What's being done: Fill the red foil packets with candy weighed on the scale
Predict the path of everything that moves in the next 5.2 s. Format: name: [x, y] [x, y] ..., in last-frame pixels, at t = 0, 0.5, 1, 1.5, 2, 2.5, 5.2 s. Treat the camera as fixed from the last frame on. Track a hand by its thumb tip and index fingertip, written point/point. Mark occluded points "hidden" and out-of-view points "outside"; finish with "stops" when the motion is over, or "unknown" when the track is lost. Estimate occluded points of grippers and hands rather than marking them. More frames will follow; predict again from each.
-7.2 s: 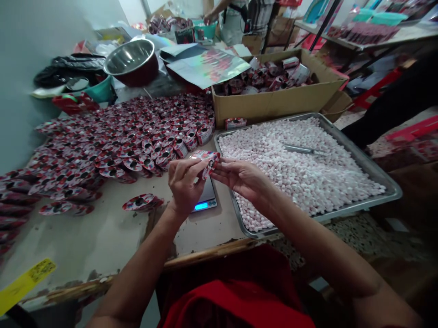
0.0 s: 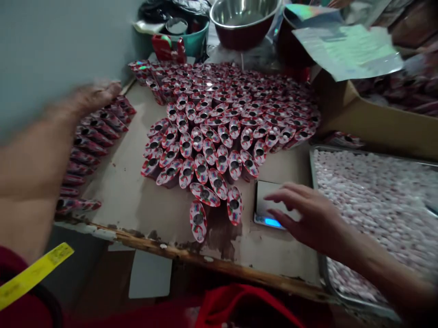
red foil packet: [235, 205] [258, 207] [287, 196] [287, 196] [287, 196] [294, 195] hidden
right hand: [281, 203]/[270, 203] [260, 210]/[267, 212] [321, 200]/[328, 194] [402, 218]/[393, 214] [397, 210]/[389, 209] [337, 204]/[325, 197] [335, 187]/[346, 193]

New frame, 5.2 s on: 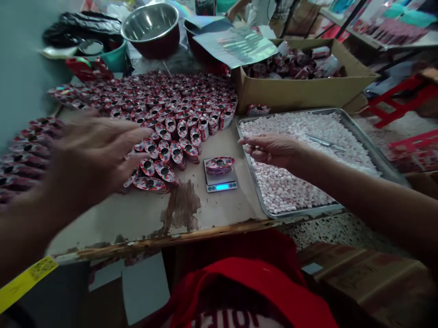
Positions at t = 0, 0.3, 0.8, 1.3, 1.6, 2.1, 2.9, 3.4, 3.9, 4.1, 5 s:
red foil packet: [220, 165] [220, 165] [247, 137] [291, 115] [278, 130] [218, 163] [220, 164] [220, 164] [222, 163] [246, 145] [222, 163]
left hand: [149, 155]/[157, 136] [213, 175]/[206, 149] [243, 139]/[251, 132] [283, 126]/[294, 123] [272, 128]/[282, 122] [227, 167]/[217, 157] [191, 154]/[181, 138] [192, 155]/[178, 134] [222, 167]/[220, 157] [238, 148]/[248, 142] [230, 169]/[219, 158]
right hand: [238, 142]/[243, 144] [233, 150]/[233, 143] [288, 120]/[288, 116] [287, 132]/[281, 124] [285, 132]/[281, 123] [270, 132]/[272, 128] [241, 144]/[237, 141] [229, 143]/[230, 142] [280, 129]/[274, 124] [279, 131]/[275, 131] [248, 151]/[246, 147]

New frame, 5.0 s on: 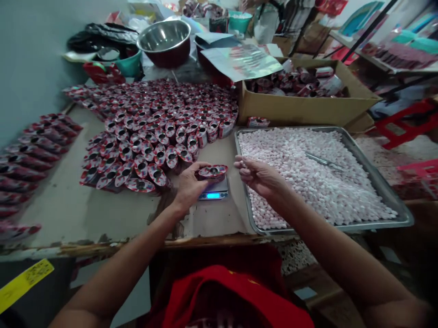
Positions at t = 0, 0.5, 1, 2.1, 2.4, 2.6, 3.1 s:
red foil packet: [212, 172] [203, 174] stops
left hand: [220, 178]/[211, 166] [176, 172]/[166, 154] [176, 170]/[166, 150] [184, 175]/[178, 155] [185, 180]/[179, 157] [188, 180]/[182, 158] [193, 182]/[191, 164]
right hand: [239, 162]/[238, 158] [220, 159]/[219, 156] [210, 160]/[214, 160] [212, 164]/[215, 162] [209, 172]/[209, 173] [204, 170]/[213, 168] [208, 162]/[214, 160]

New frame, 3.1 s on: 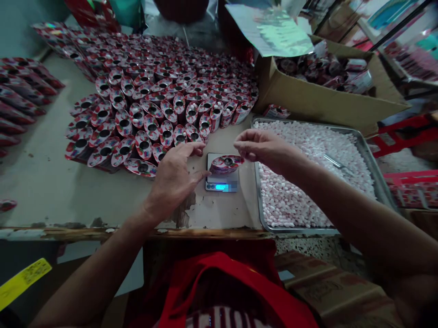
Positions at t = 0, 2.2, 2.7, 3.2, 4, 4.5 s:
red foil packet: [196, 138] [195, 140] [206, 162] [226, 161] [226, 161] [222, 162]
right hand: [229, 151]/[236, 149] [208, 144]/[195, 146] [213, 159]/[215, 165] [249, 150]/[249, 144] [243, 149]/[244, 145] [235, 154]/[226, 162]

